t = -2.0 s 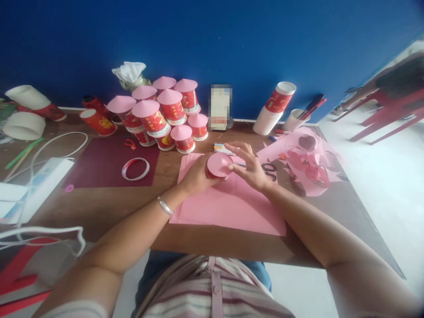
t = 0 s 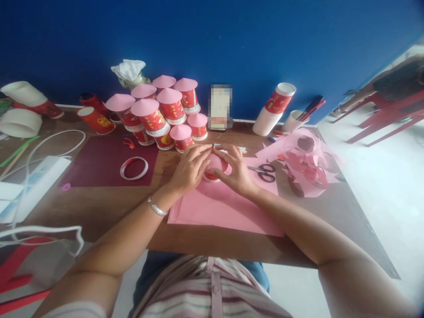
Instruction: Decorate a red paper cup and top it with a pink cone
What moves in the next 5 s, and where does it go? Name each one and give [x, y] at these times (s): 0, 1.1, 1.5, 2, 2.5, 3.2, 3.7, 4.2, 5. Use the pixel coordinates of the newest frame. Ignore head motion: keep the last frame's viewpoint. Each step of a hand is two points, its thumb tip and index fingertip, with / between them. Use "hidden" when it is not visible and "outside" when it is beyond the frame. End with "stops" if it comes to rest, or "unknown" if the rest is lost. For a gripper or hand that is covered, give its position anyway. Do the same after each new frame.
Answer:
red paper cup with pink cone top: [215, 168] [213, 168] [213, 167] [213, 167] [214, 166] [213, 161] [206, 152] [213, 155] hidden
left hand: [209, 162]/[216, 149] [208, 160]/[214, 146] [205, 149]/[210, 148] [210, 151]/[215, 150] [204, 152]/[209, 150] [221, 178]/[221, 160] [215, 166]/[211, 150] [216, 168]/[212, 151] [214, 171]/[203, 177]
right hand: [208, 169]/[207, 150] [216, 169]/[213, 151] [218, 167]/[215, 149] [216, 169]/[212, 150] [231, 154]/[225, 146] [231, 161]/[222, 153] [217, 173]/[216, 152] [208, 170]/[211, 158] unknown

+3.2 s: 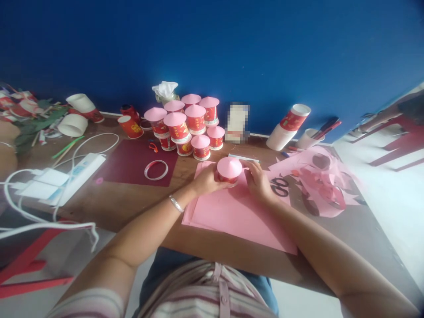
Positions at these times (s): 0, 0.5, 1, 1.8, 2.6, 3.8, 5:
red paper cup with pink cone top: [229, 170] [223, 161] [229, 163] hidden [209, 129] [202, 130] [190, 79]
left hand: [236, 185]/[236, 169] [232, 174]/[228, 159] [233, 176]/[229, 159] [229, 179]/[218, 183] [225, 178]/[220, 184] [223, 179]/[222, 182] [227, 181]/[222, 184]
right hand: [246, 171]/[238, 162] [231, 181]/[232, 161] [224, 177]/[227, 166] unknown

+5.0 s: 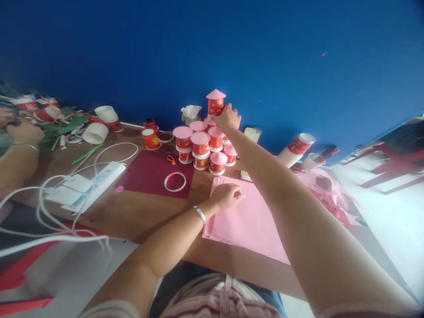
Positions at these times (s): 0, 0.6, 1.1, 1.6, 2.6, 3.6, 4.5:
left hand: [243, 196]/[237, 199] [242, 196]/[237, 198] [242, 196]/[238, 198] [241, 194]/[239, 195] [231, 200]/[232, 199] [235, 246]/[242, 229] [247, 248]/[247, 252]
right hand: [209, 116]/[221, 109] [210, 119]/[220, 113] [229, 128]/[232, 120] [296, 166]/[304, 159] [245, 210]/[243, 191] [267, 213]/[254, 207] [292, 204]/[284, 200]

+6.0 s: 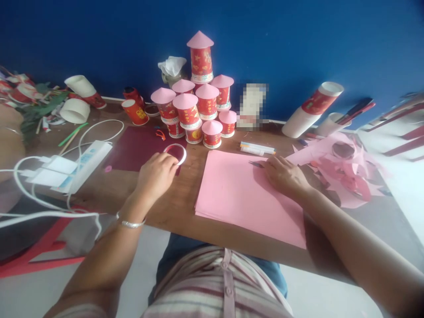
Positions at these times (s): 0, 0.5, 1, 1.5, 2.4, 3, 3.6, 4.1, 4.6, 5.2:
red and white paper ring: [175, 155] [222, 191] [214, 194] [214, 195] [213, 197] stops
black-handled scissors: [261, 165] [261, 166] [261, 166] [262, 166] [262, 167] [261, 166] [264, 167] [272, 171] stops
left hand: [178, 166]/[178, 168] [209, 201]/[210, 207] [203, 201]/[213, 180] [206, 209]/[223, 181] [206, 208]/[223, 185] [206, 209]/[223, 184] [187, 207]/[193, 205] [196, 220]/[199, 211] stops
right hand: [266, 166]/[263, 167] [267, 168]/[259, 163] [265, 167]/[259, 163] [265, 167]/[261, 163] [266, 167]/[260, 163] [265, 167]/[261, 163] [266, 168]/[263, 162] [223, 210]/[213, 179] [218, 213]/[206, 183] [218, 213]/[206, 184]

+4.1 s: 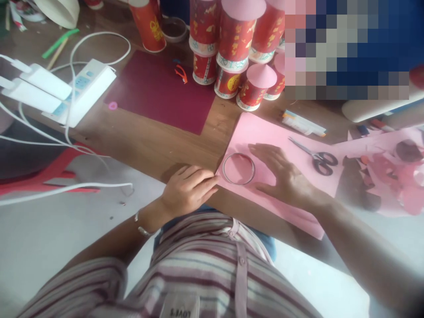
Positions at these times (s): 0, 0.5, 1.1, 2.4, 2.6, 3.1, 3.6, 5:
white pen with orange end: [305, 123] [305, 123] [305, 123] [305, 123] [305, 123] [305, 123] [305, 123] [314, 124]
left hand: [215, 188]/[220, 180] [213, 185]/[219, 180] [214, 185]/[222, 179] [242, 183]/[249, 164] [241, 182]/[247, 163] [238, 180]/[247, 165] [239, 179]/[253, 163] [240, 183]/[249, 165]
right hand: [249, 186]/[250, 148] [241, 187]/[238, 150] [240, 187]/[237, 152] [240, 185]/[253, 140] [242, 186]/[245, 146] [309, 150]/[303, 142] [342, 142]/[332, 139] [327, 133]/[325, 133]

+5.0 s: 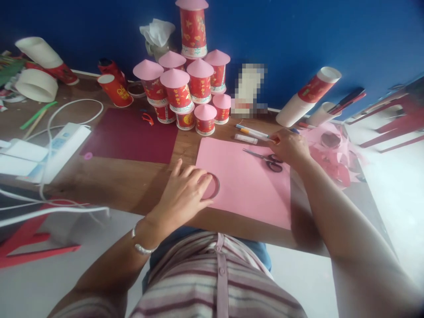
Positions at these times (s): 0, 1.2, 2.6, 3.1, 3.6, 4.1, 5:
white pen with orange end: [258, 136] [276, 131] [212, 151] [178, 167] [178, 168] [186, 162] [222, 163]
orange pen cap: [244, 132] hidden [228, 144] stops
left hand: [210, 198]/[212, 180] [230, 143]/[231, 142] [225, 227]/[222, 189] [226, 230]/[222, 188] [225, 228]/[222, 188] stops
right hand: [270, 141]/[269, 141] [286, 121]/[273, 128] [212, 142]/[217, 151] [170, 158]/[186, 165] [167, 164]/[182, 170] [178, 154]/[192, 160] [222, 159]/[222, 164]

